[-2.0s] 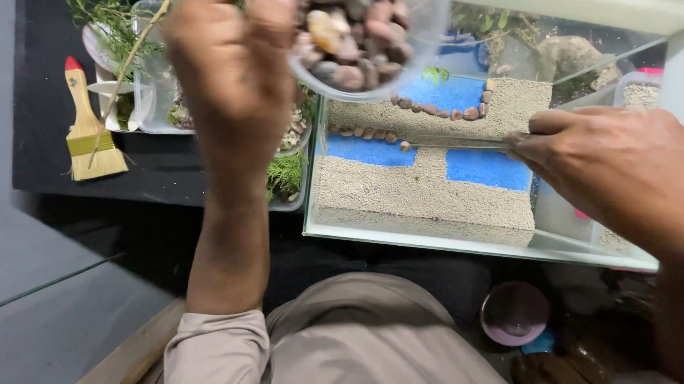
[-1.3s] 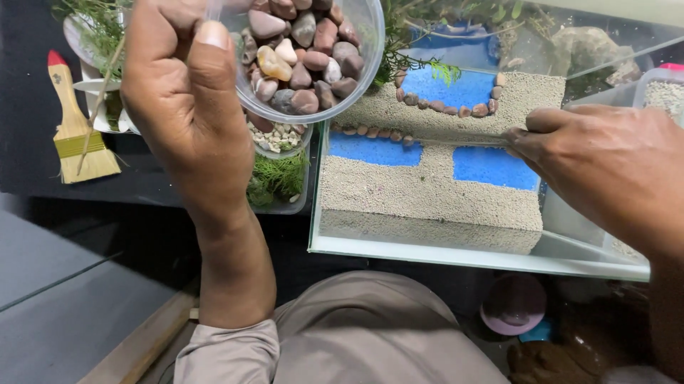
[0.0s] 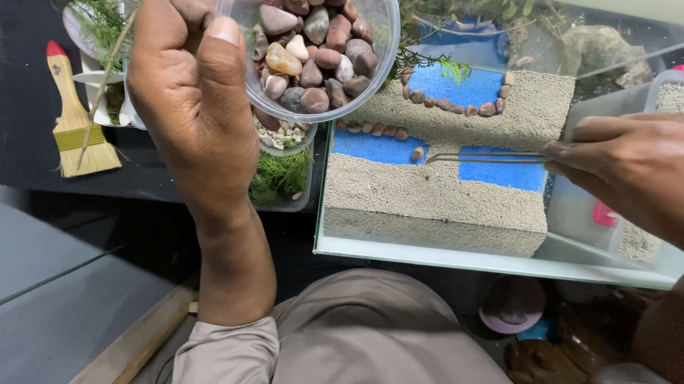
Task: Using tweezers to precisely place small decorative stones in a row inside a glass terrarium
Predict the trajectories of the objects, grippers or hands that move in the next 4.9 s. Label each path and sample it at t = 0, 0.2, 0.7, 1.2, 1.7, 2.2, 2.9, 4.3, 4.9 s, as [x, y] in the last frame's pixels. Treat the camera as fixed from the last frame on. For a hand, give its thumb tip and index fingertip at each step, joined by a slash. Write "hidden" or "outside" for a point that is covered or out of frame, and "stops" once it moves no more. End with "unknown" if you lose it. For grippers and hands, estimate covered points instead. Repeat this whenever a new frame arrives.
clear plastic cup of pebbles: [310, 45] [312, 45] [312, 41] [311, 40] [310, 39] [309, 37] [308, 38] [456, 87] [474, 99]
long metal tweezers: [515, 158] [508, 158] [498, 152] [493, 144] [497, 145] [496, 144] [501, 145] [578, 85] [577, 64]
small tan-brown pebble: [417, 155] [417, 155] [409, 145] [408, 145] [409, 143] [410, 143] [412, 143] hidden hidden
left hand: [217, 20]/[231, 48] [218, 20]/[229, 47] [218, 20]/[231, 47] [218, 22]/[232, 47] [216, 19]/[237, 41] [218, 21]/[238, 38] [217, 19]/[235, 44] [401, 86]/[377, 62] [416, 82]/[409, 72]
right hand: [552, 167]/[549, 157] [539, 168]/[539, 167] [536, 173]/[528, 155] [523, 159]/[533, 160] [534, 158]/[536, 152] [531, 159]/[532, 155] [537, 157]/[538, 153] [665, 134]/[675, 91] [656, 125]/[657, 89]

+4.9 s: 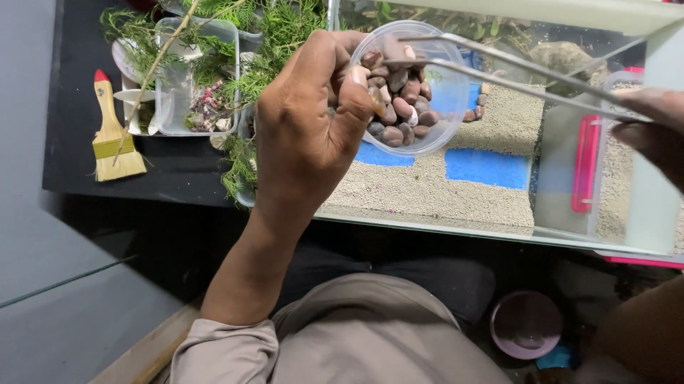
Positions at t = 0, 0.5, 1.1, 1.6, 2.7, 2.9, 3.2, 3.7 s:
clear plastic cup of pebbles: [406, 89] [380, 74] [398, 78] [402, 80] [403, 81] [404, 85] [424, 104] [428, 111]
long metal tweezers: [540, 81] [566, 145] [491, 146] [488, 144] [555, 136] hidden hidden hidden
left hand: [358, 75]/[362, 74] [327, 60]/[338, 52] [345, 65]/[338, 82] [345, 66]/[336, 87] [345, 64]/[336, 86] [356, 69]/[345, 87] [386, 90]/[387, 72] [391, 95]/[393, 71]
right hand: [616, 130]/[611, 98] [629, 172]/[626, 143] [523, 152]/[528, 155] [515, 141]/[525, 149] [600, 157]/[605, 133] unknown

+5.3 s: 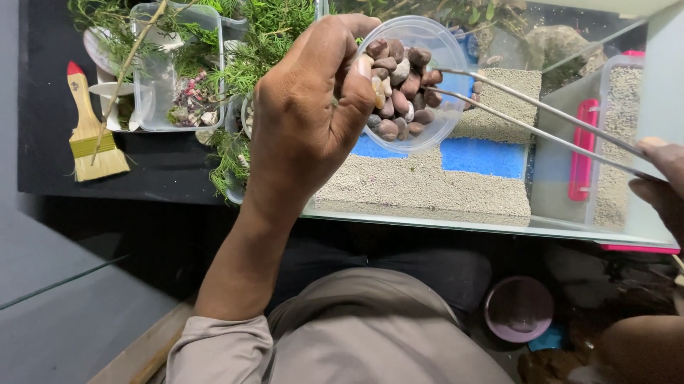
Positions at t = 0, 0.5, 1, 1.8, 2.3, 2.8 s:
clear plastic cup of pebbles: [409, 83] [402, 74] [396, 64] [397, 57] stops
long metal tweezers: [566, 129] [544, 142] [521, 155] [488, 136] stops
small reddish-brown pebble: [432, 78] [426, 112] [420, 147] hidden hidden hidden
left hand: [363, 66]/[373, 36] [349, 61]/[346, 61] [323, 39]/[325, 55] [334, 34]/[327, 64] [334, 36]/[329, 61] [336, 37]/[333, 60]

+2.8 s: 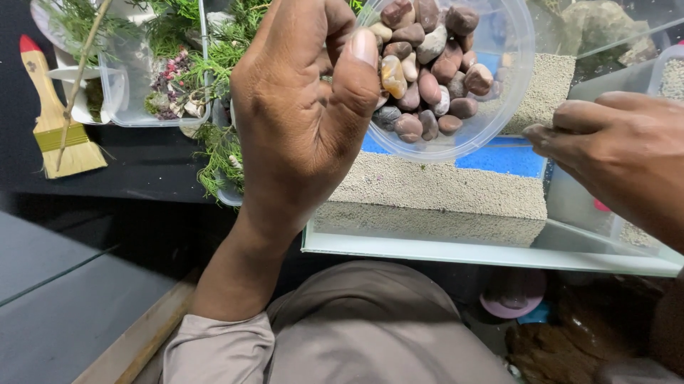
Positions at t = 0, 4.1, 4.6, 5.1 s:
clear plastic cup of pebbles: [442, 69] [455, 68] [460, 64] [454, 60]
left hand: [360, 42]/[350, 63] [386, 42]/[371, 56] [398, 41]/[374, 52] [378, 33]/[361, 37]

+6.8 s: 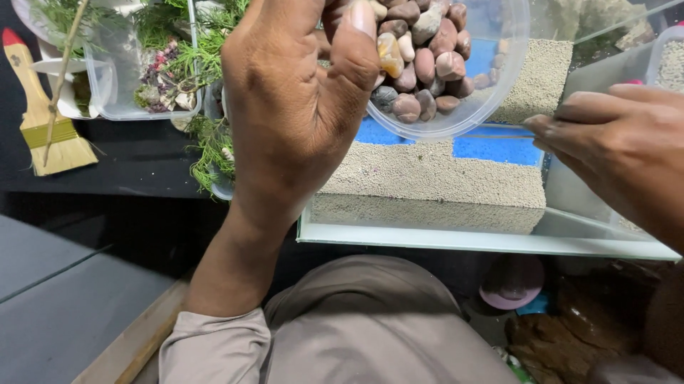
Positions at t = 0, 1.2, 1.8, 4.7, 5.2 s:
long metal tweezers: [509, 131] [510, 128] [540, 133] [511, 128] hidden
left hand: [346, 18]/[343, 35] [350, 15]/[350, 25] [350, 16]/[349, 29] [334, 22]/[344, 26] [330, 21]/[335, 31]
right hand: [542, 159]/[525, 128] [534, 144]/[531, 137] [583, 139]/[589, 144] [535, 146]/[548, 135] [473, 127]/[449, 105]

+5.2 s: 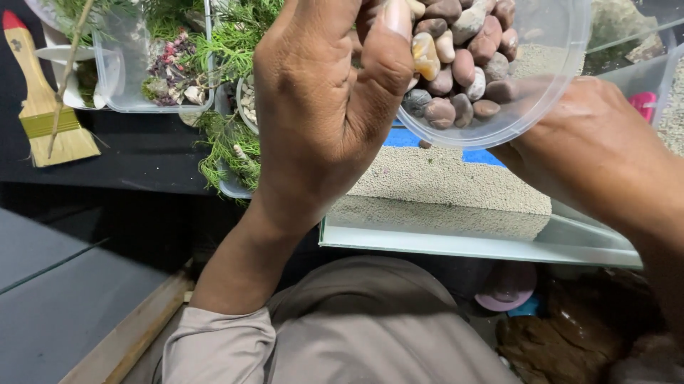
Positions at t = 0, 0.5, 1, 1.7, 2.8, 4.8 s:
left hand: [381, 21]/[380, 32] [390, 19]/[386, 34] [391, 12]/[387, 25] [381, 28]/[377, 46] [384, 20]/[380, 49] [402, 26]/[390, 25]
right hand: [489, 132]/[466, 108] [487, 137]/[478, 127] [505, 118]/[511, 108] [495, 124]/[452, 71] [466, 126]/[439, 77] unknown

